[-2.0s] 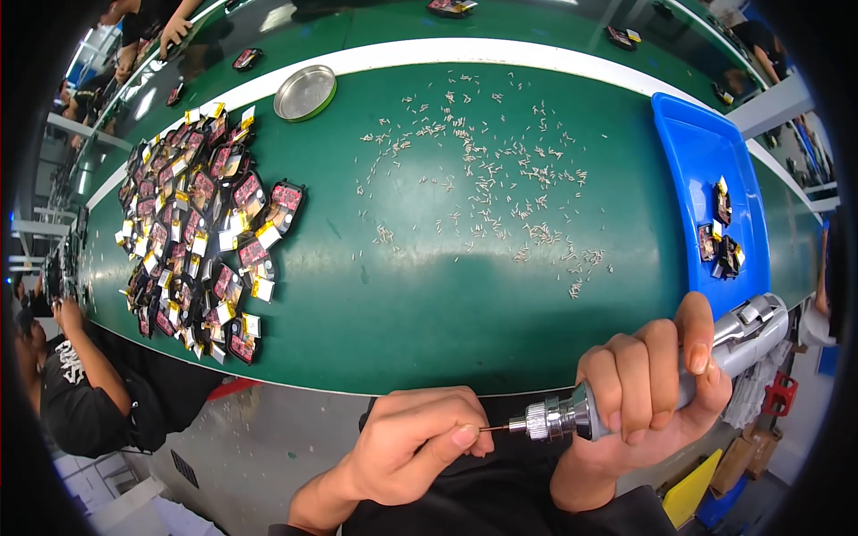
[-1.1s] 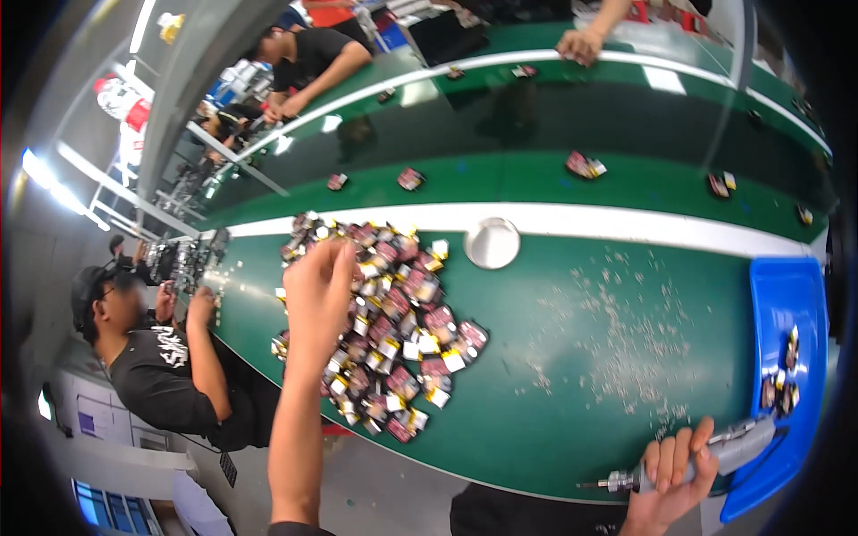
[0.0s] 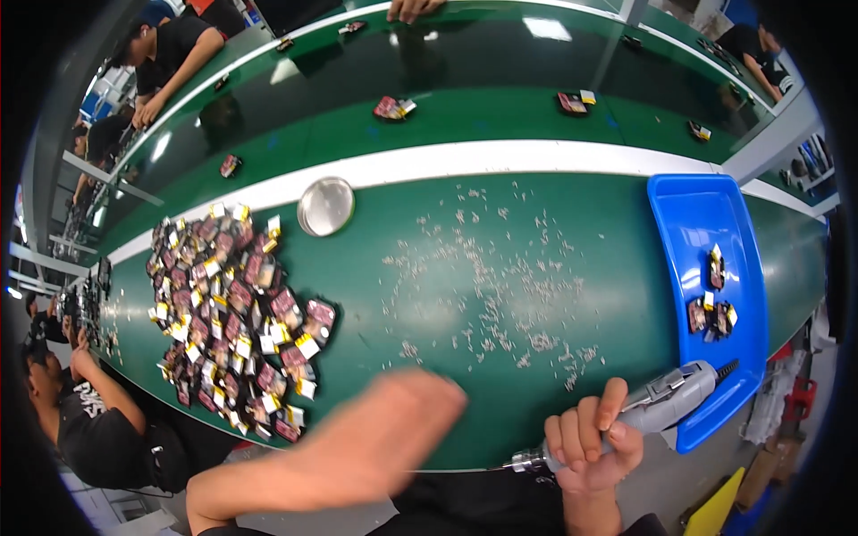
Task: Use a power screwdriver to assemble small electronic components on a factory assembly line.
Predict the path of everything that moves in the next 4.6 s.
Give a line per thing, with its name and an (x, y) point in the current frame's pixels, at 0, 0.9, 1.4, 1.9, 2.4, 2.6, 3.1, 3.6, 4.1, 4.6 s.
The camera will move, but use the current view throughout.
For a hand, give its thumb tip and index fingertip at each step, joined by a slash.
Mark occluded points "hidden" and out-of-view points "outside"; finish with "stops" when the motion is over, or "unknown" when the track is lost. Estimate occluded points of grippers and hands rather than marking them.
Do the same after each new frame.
grey power screwdriver: (630, 418) (592, 473) (653, 452) (627, 451) (642, 466) (684, 449) (644, 420) (655, 430) (643, 510) (651, 535)
black and pink electronic component: hidden (517, 438) (516, 445) (519, 444) (522, 438) (403, 395) hidden hidden hidden hidden
left hand: (417, 444)/(452, 401) (497, 461)/(503, 439) (484, 465)/(494, 443) (493, 463)/(495, 442) (495, 475)/(506, 437) (385, 429)/(393, 403) (375, 377)/(381, 355) (430, 440)/(425, 444) (487, 527)/(497, 523) outside
right hand: (616, 424)/(609, 423) (541, 480)/(539, 470) (671, 464)/(655, 438) (591, 469)/(603, 457) (575, 491)/(585, 470) (673, 455)/(671, 440) (637, 411)/(628, 416) (639, 426)/(632, 427) (688, 495)/(672, 502) (688, 522)/(673, 528)

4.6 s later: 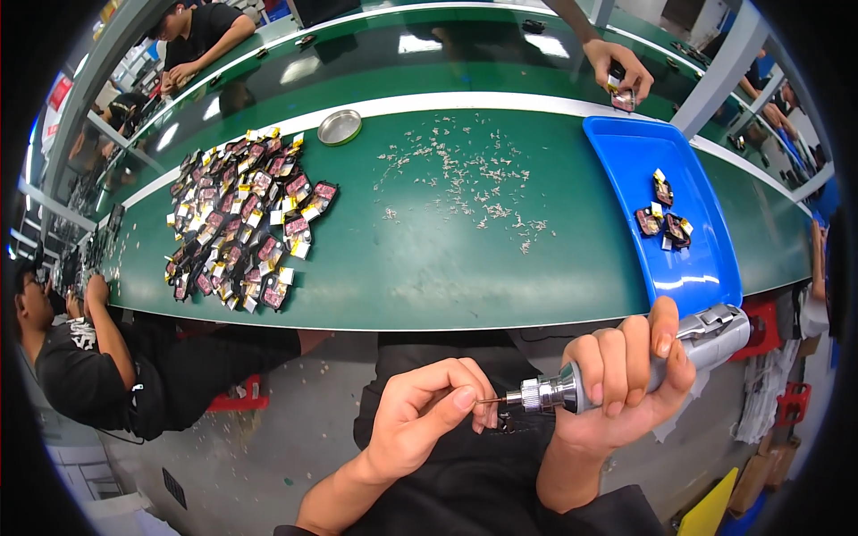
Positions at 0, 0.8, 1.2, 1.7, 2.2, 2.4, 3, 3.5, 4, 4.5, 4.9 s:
grey power screwdriver: (643, 364) (651, 351) (641, 313) (614, 270) (608, 268) (605, 267) (598, 264) (595, 269) (601, 268) (606, 271) (609, 264)
small silver screws: (463, 177) (463, 177) (463, 177) (463, 177) (463, 177) (463, 177) (463, 177) (463, 177) (463, 177) (477, 166) (467, 162)
left hand: (470, 394)/(480, 410) (506, 384)/(506, 388) (377, 244)/(375, 226) (370, 260)/(368, 242) (381, 257)/(373, 235) (388, 244)/(389, 230) (356, 253)/(361, 229) (360, 263)/(366, 246) (455, 204)/(450, 152) (453, 243)/(449, 174) (459, 262)/(459, 184)
right hand: (682, 341)/(666, 347) (675, 333)/(663, 340) (664, 286)/(653, 294) (627, 252)/(622, 260) (608, 248)/(601, 253) (609, 251)/(603, 258) (588, 247)/(581, 252) (605, 240)/(591, 232) (606, 242)/(593, 235) (607, 256)/(597, 249) (603, 259)/(592, 257)

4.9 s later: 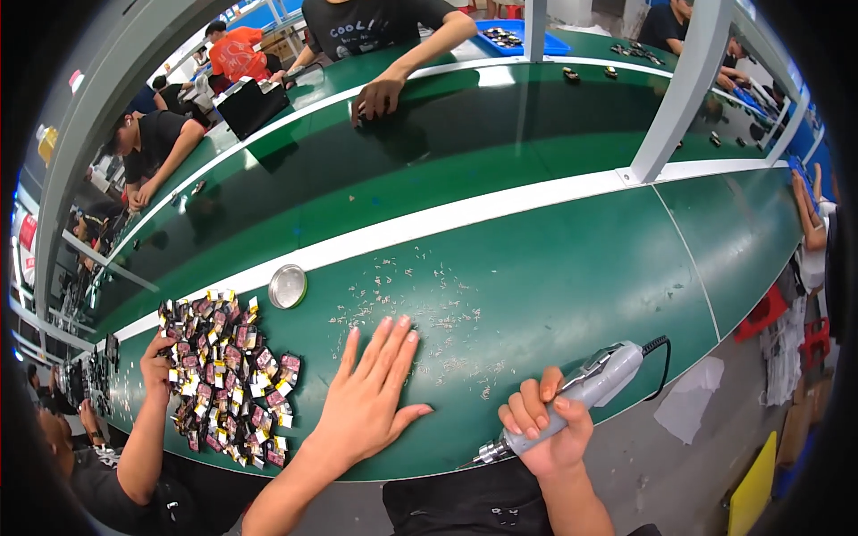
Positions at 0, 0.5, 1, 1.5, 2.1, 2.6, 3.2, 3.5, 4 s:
left hand: (428, 408)/(412, 336) (476, 452)/(493, 386) (481, 442)/(495, 372) (488, 399)/(487, 324) (479, 413)/(478, 339) (479, 416)/(483, 341) (391, 399)/(368, 336) (387, 405)/(365, 341) (395, 409)/(375, 345)

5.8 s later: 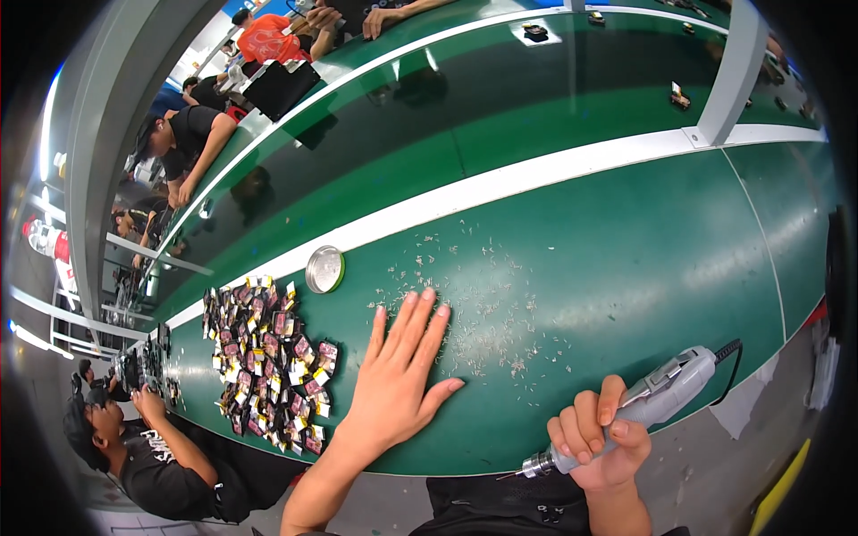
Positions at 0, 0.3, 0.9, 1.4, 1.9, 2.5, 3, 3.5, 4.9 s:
grey power screwdriver: (634, 409) (636, 408) (635, 409) (634, 408) (628, 412) (635, 409) (720, 377) (744, 352) (677, 449)
black and pink electronic component: (680, 98) (680, 98) (680, 98) (680, 98) (680, 98) (680, 98) (680, 98) (677, 82) (639, 401)
small silver screws: (472, 308) (471, 308) (472, 310) (466, 305) (457, 310) (446, 308) stops
left hand: (455, 380)/(440, 307) (432, 362)/(410, 293) (431, 368)/(411, 301) (428, 394)/(409, 330) (417, 402)/(395, 340) (421, 402)/(387, 337) (603, 130)/(608, 119) (622, 126)/(613, 93) (596, 425)/(631, 394)
right hand: (619, 426)/(609, 419) (618, 423)/(610, 419) (618, 425)/(610, 421) (619, 424)/(610, 420) (614, 425)/(605, 421) (605, 428)/(595, 423) (701, 375)/(692, 373) (698, 378)/(689, 377) (667, 455)/(659, 452)

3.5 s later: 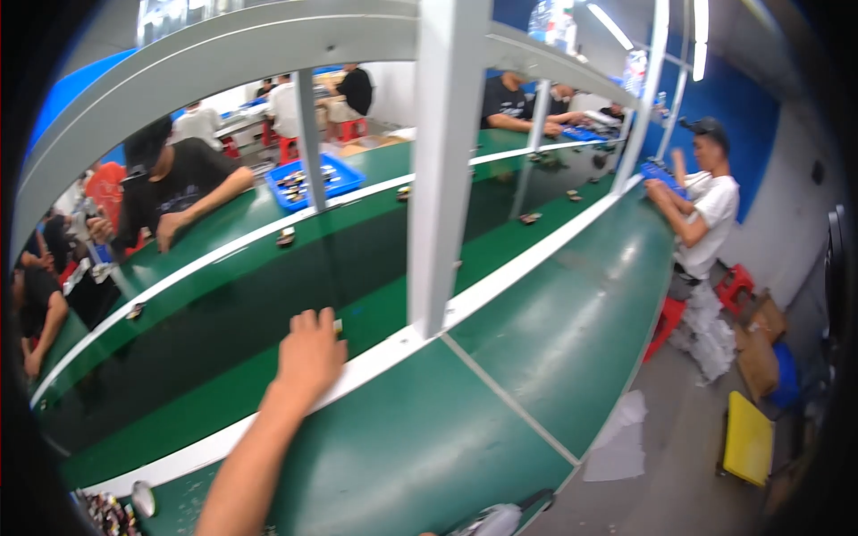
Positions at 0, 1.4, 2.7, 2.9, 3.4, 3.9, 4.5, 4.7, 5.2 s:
grey power screwdriver: (489, 523) outside outside outside outside outside outside outside outside
black and pink electronic component: (335, 328) outside outside outside outside outside outside stops
left hand: (337, 347)/(325, 317) outside outside outside outside outside stops

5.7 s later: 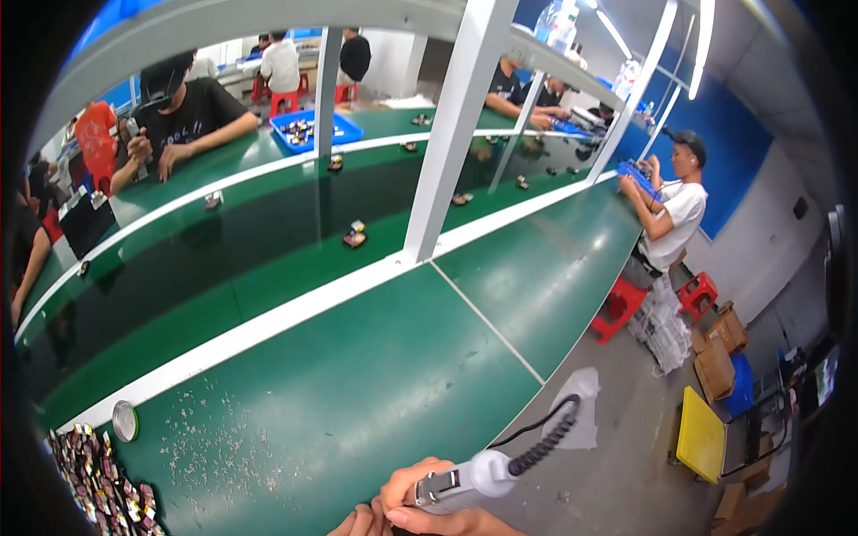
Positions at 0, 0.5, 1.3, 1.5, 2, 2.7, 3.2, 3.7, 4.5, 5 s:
grey power screwdriver: (456, 485) (472, 441) (458, 449) (457, 447) (448, 458) (422, 508) (425, 508) (453, 480) (475, 433) hidden
black and pink electronic component: (340, 504) (286, 499) hidden hidden hidden hidden hidden hidden hidden hidden
black and pink electronic component: (355, 236) (355, 236) (355, 236) (355, 236) (355, 236) (355, 236) (355, 236) (355, 236) (294, 259) hidden
left hand: outside/(380, 516) outside/(283, 502) (171, 479)/(162, 461) (169, 474)/(164, 452) (195, 508)/(189, 507) outside outside (364, 529)/(357, 525) (284, 265)/(283, 261) (401, 459)/(401, 436)
right hand: (386, 517)/(395, 513) (465, 429)/(460, 431) (460, 430)/(455, 432) (462, 431)/(458, 434) (450, 447)/(440, 449) (447, 490)/(436, 489) (446, 493)/(439, 494) (465, 461)/(455, 462) (453, 437)/(448, 436) (484, 457)/(478, 458)

